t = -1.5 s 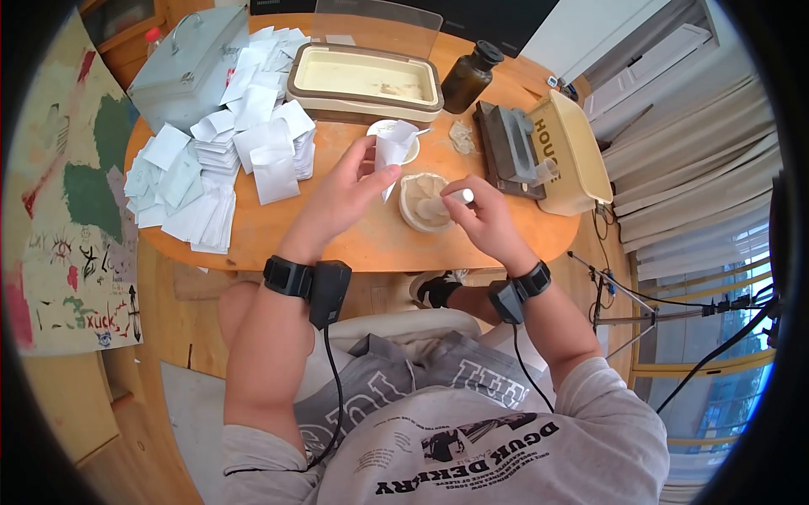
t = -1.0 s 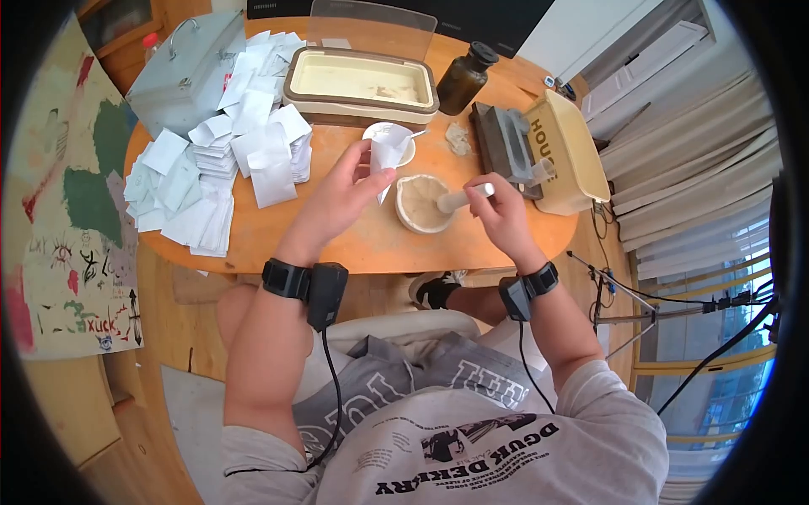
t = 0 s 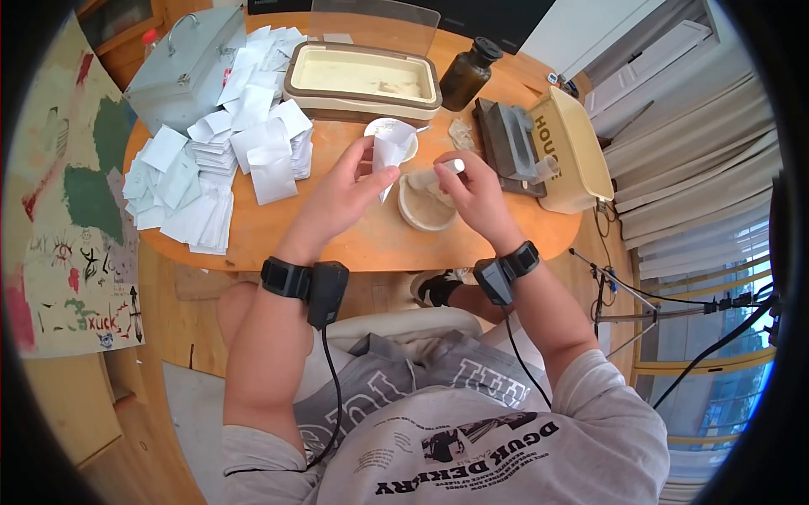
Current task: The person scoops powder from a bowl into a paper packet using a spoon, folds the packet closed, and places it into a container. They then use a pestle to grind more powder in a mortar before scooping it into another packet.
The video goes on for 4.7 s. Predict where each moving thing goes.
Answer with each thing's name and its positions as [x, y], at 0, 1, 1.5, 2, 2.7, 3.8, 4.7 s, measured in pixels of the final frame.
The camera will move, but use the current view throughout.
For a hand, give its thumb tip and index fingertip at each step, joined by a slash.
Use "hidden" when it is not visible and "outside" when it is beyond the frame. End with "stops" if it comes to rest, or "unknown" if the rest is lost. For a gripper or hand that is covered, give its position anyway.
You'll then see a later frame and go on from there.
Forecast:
white ceramic pestle: [436, 173] [463, 208] [469, 189] [450, 191] [531, 134] [522, 142] [522, 142]
small metal spoon: [418, 130] [418, 130] [418, 130] [418, 130] [418, 130] [399, 136] [479, 165]
white paper packet: [391, 151] [393, 154] [394, 153] [393, 149] [380, 143] [336, 143] [378, 158]
left hand: [395, 168]/[387, 145] [396, 172]/[391, 148] [400, 174]/[388, 147] [400, 177]/[385, 141] [387, 169]/[376, 133] [323, 120]/[345, 120] [385, 180]/[366, 135]
right hand: [437, 172]/[437, 169] [466, 212]/[466, 205] [479, 184]/[477, 182] [451, 188]/[452, 185] [535, 141]/[540, 134] [419, 127]/[423, 136] [488, 152]/[477, 160]

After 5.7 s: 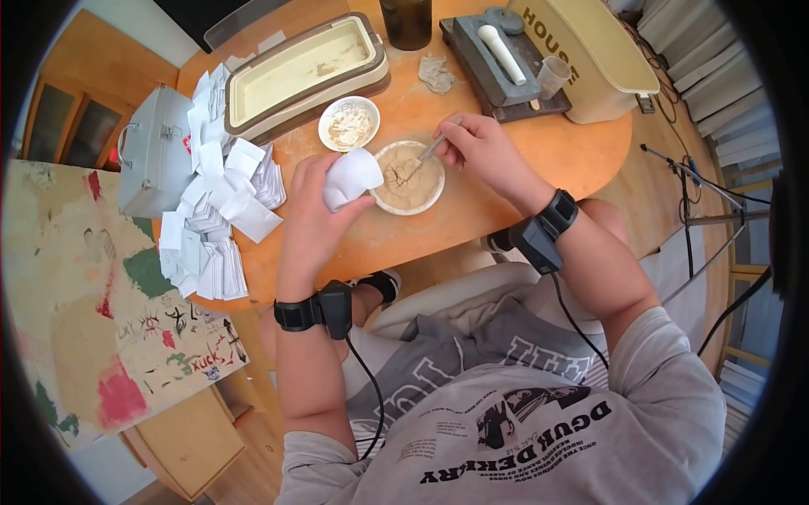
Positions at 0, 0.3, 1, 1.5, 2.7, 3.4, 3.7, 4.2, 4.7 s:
small metal spoon: [427, 153] [434, 140] [414, 140] [426, 151] [431, 159] [424, 132] [408, 143] [428, 161] [428, 140]
left hand: [369, 201]/[341, 158] [370, 203]/[343, 160] [380, 202]/[353, 162] [372, 200]/[342, 163] [373, 201]/[344, 163] [381, 206]/[352, 165] [377, 198]/[346, 163] [365, 184]/[325, 153] [377, 199]/[347, 163]
right hand: [443, 126]/[434, 140] [454, 115]/[444, 128] [440, 128]/[434, 128] [436, 131]/[431, 146] [438, 135]/[440, 143] [445, 110]/[434, 123] [443, 136]/[438, 134] [438, 138]/[434, 153] [457, 106]/[444, 121]

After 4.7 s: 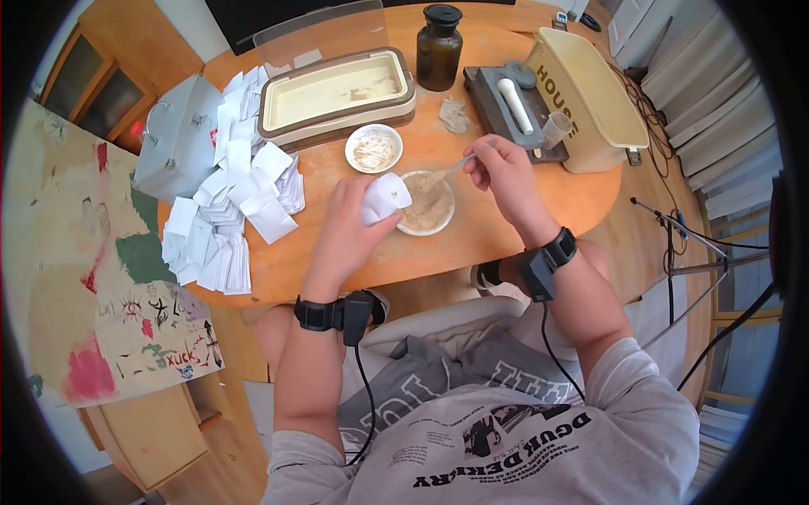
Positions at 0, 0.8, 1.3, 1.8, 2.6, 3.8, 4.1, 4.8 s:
small metal spoon: [449, 172] [439, 191] [450, 162] [441, 180] [476, 183] [476, 183] [476, 183] [457, 191]
white paper packet: [384, 199] [370, 190] [388, 200] [354, 190] [415, 202] [363, 79] [374, 82] [374, 82]
left hand: [395, 217]/[373, 181] [392, 205]/[366, 176] [398, 219]/[376, 182] [389, 203]/[354, 171] [432, 219]/[403, 189] [349, 68]/[356, 61] [335, 58]/[337, 62] [291, 207]/[226, 207]
right hand: [475, 147]/[463, 158] [453, 171]/[446, 184] [470, 144]/[459, 155] [468, 168]/[462, 171] [420, 206]/[414, 182] [517, 162]/[508, 151] [516, 161]/[510, 153] [469, 186]/[475, 161]

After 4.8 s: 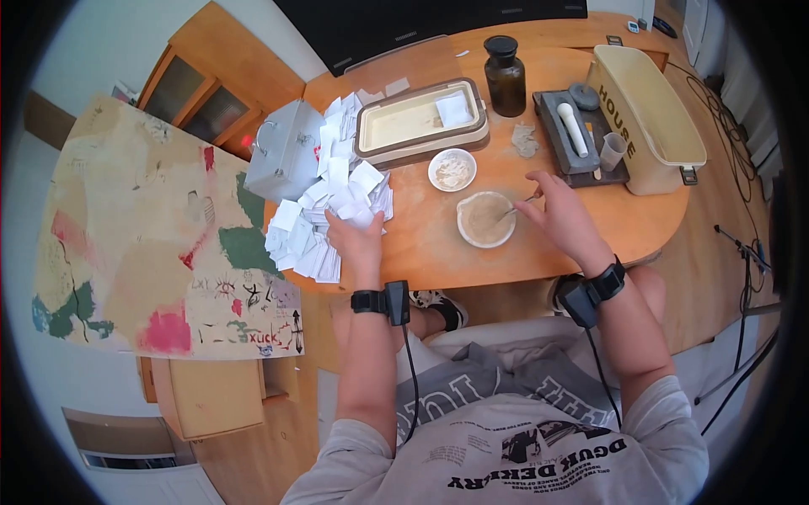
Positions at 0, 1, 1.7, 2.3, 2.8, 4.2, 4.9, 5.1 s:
small metal spoon: [512, 208] [497, 198] [508, 200] [493, 190] [503, 205] [507, 199] [505, 204] [506, 209]
white paper packet: [353, 208] [414, 183] [434, 202] [440, 206] [441, 207] [441, 211] [420, 196] [437, 203]
left hand: [380, 215]/[325, 210] [424, 201]/[395, 163] [442, 224]/[431, 184] [453, 227]/[441, 193] [451, 226]/[439, 191] [450, 230]/[440, 193] [448, 214]/[428, 188] [451, 221]/[435, 188]
right hand: [522, 204]/[531, 182] [509, 193]/[508, 194] [527, 183]/[518, 191] [516, 182]/[513, 184] [516, 191]/[510, 200] [528, 181]/[519, 187] [518, 191]/[518, 193] [518, 194]/[515, 204]

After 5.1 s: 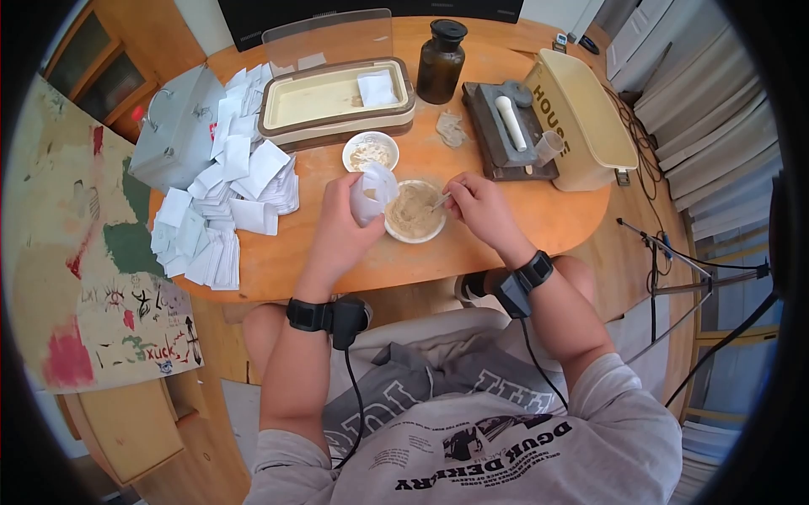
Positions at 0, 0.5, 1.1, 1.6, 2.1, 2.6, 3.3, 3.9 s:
small metal spoon: [440, 201] [447, 183] [441, 193] [442, 193] [438, 181] [435, 202] [434, 182] [432, 198]
white paper packet: [373, 193] [378, 201] [348, 182] [375, 199] [383, 200] [368, 193] [387, 201] [371, 192]
left hand: [377, 214]/[358, 175] [374, 225]/[364, 184] [368, 205]/[347, 173] [374, 221]/[362, 182] [385, 221]/[371, 183] [374, 213]/[358, 179] [385, 222]/[374, 184] [386, 213]/[363, 178]
right hand: [453, 186]/[447, 196] [471, 165]/[461, 172] [454, 184]/[451, 187] [463, 176]/[453, 183] [467, 180]/[461, 177] [447, 186]/[440, 196] [461, 179]/[454, 179] [444, 189]/[439, 196]

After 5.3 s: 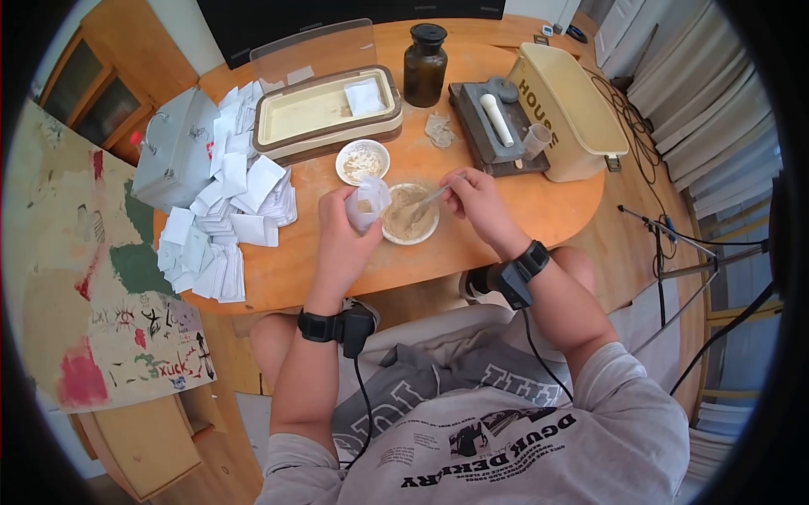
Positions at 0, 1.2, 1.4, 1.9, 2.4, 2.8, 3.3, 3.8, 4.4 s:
white paper packet: [368, 202] [359, 199] [357, 201] [397, 228] [405, 235] [332, 124] [343, 104] stops
white paper packet: [234, 174] [234, 174] [234, 174] [234, 174] [234, 174] [233, 172] [232, 170] [231, 168] [235, 151]
left hand: [376, 220]/[351, 190] [385, 214]/[354, 188] [384, 214]/[360, 189] [394, 217]/[402, 215] [404, 223]/[408, 222] [321, 115]/[323, 110] [321, 88]/[318, 85] [234, 171]/[214, 161] [245, 174]/[217, 143]
right hand: [450, 178]/[441, 185] [443, 195]/[439, 197] [444, 193]/[448, 186] [416, 222]/[404, 210] [420, 218]/[415, 209] [465, 179]/[458, 171] [476, 176]/[471, 172] [448, 201]/[451, 195] [432, 206]/[432, 202]

